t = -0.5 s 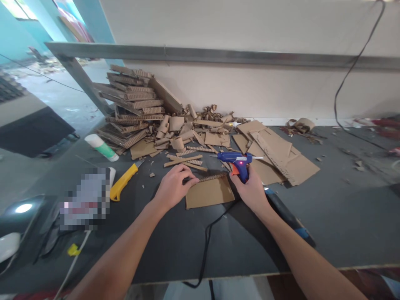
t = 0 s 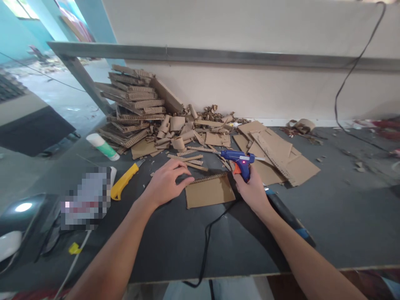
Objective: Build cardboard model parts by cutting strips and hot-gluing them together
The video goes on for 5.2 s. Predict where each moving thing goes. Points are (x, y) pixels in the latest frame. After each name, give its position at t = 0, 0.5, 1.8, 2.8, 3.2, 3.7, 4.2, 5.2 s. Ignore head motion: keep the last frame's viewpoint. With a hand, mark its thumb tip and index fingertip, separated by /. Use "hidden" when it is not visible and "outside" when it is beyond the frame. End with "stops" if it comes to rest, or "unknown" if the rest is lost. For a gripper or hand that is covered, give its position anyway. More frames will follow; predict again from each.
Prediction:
blue hot glue gun: (240, 160) (242, 159) (246, 158) (240, 160) (231, 167) (253, 156) (245, 162) (253, 160)
cardboard panel with glued edge strips: (210, 191) (210, 189) (213, 185) (216, 196) (214, 214) (212, 198) (197, 154) (214, 167)
left hand: (193, 178)/(190, 177) (193, 178)/(192, 178) (200, 174)/(198, 171) (203, 183)/(203, 183) (208, 199)/(205, 202) (204, 189)/(203, 193) (192, 167)/(188, 163) (203, 177)/(197, 168)

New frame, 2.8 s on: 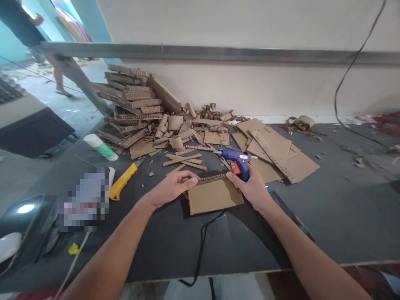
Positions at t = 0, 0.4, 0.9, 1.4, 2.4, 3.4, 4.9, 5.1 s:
blue hot glue gun: (238, 158) (230, 166) (251, 154) (243, 160) (252, 158) (227, 170) (228, 167) (229, 167)
cardboard panel with glued edge strips: (214, 194) (213, 212) (211, 196) (195, 153) (213, 165) (211, 160) (204, 157) (204, 157)
left hand: (201, 182)/(201, 182) (206, 197)/(204, 201) (203, 188)/(202, 192) (189, 166)/(186, 163) (202, 176)/(196, 167) (208, 178)/(198, 173) (199, 172)/(193, 163) (198, 171)/(191, 163)
right hand: (227, 172)/(233, 171) (222, 183)/(226, 177) (238, 165)/(242, 169) (230, 175)/(235, 173) (234, 169)/(244, 169) (224, 178)/(228, 171) (229, 177)/(231, 174) (229, 177)/(232, 177)

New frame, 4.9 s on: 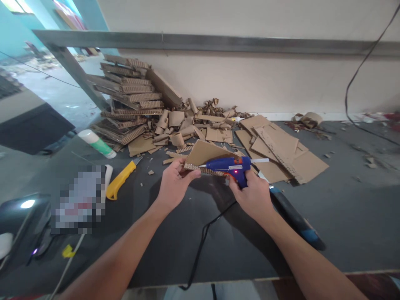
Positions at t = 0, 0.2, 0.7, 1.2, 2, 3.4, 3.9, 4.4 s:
blue hot glue gun: (232, 166) (232, 166) (233, 165) (235, 164) (237, 163) (241, 161) (250, 156) (255, 153)
cardboard panel with glued edge strips: (206, 155) (206, 155) (205, 155) (201, 154) (199, 153) (194, 149) (190, 149) (192, 197)
left hand: (201, 171)/(195, 161) (199, 170)/(192, 161) (197, 168)/(191, 160) (195, 166)/(188, 157) (192, 163)/(183, 157) (185, 159)/(176, 152) (181, 154)/(171, 153) (196, 169)/(195, 179)
right hand: (232, 177)/(234, 174) (233, 177)/(236, 177) (235, 176)/(238, 178) (238, 176)/(238, 172) (241, 177)/(240, 169) (246, 175)/(244, 172) (239, 167)/(250, 170) (247, 162)/(248, 162)

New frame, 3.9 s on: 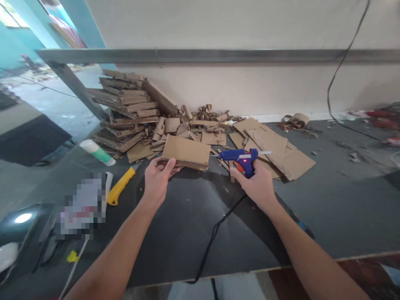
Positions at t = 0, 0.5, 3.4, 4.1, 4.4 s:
blue hot glue gun: (241, 157) (246, 154) (239, 160) (222, 172) (214, 178)
cardboard panel with glued edge strips: (186, 153) (190, 198) (200, 201) (203, 195) (200, 198)
left hand: (177, 159)/(169, 158) (192, 172)/(192, 181) (187, 193)/(187, 190) (187, 181)/(187, 184) (187, 183)/(187, 187)
right hand: (232, 168)/(242, 170) (238, 163)/(240, 163) (232, 170)/(237, 173) (219, 183)/(229, 184) (214, 188)/(221, 187)

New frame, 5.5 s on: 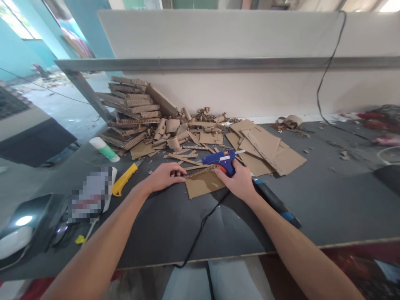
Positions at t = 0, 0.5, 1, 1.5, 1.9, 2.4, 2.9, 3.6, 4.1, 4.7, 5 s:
blue hot glue gun: (221, 159) (220, 160) (222, 160) (222, 160) (222, 160) (221, 160) (221, 161) (222, 160) (226, 157) (218, 162) (215, 164)
left hand: (187, 178)/(186, 176) (187, 169)/(187, 167) (188, 169)/(189, 167) (186, 168)/(187, 164) (186, 169)/(186, 166) (185, 168)/(185, 166) (183, 167)/(184, 166) (180, 164)/(174, 165) (193, 185)/(187, 160) (195, 188)/(189, 156) (197, 190)/(192, 157)

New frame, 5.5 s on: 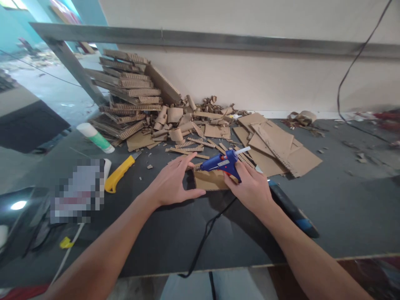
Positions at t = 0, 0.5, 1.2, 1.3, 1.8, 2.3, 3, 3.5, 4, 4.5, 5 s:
blue hot glue gun: (221, 163) (220, 164) (220, 162) (219, 163) (220, 163) (220, 163) (223, 163) (225, 161) (229, 160) (230, 160) (233, 159)
right hand: (228, 172)/(229, 164) (226, 173)/(227, 164) (225, 172)/(226, 164) (226, 173)/(225, 162) (226, 173)/(225, 162) (227, 173)/(225, 161) (230, 173)/(227, 160) (233, 172)/(230, 159) (237, 171)/(233, 160) (240, 170)/(235, 160) (243, 169)/(238, 159)

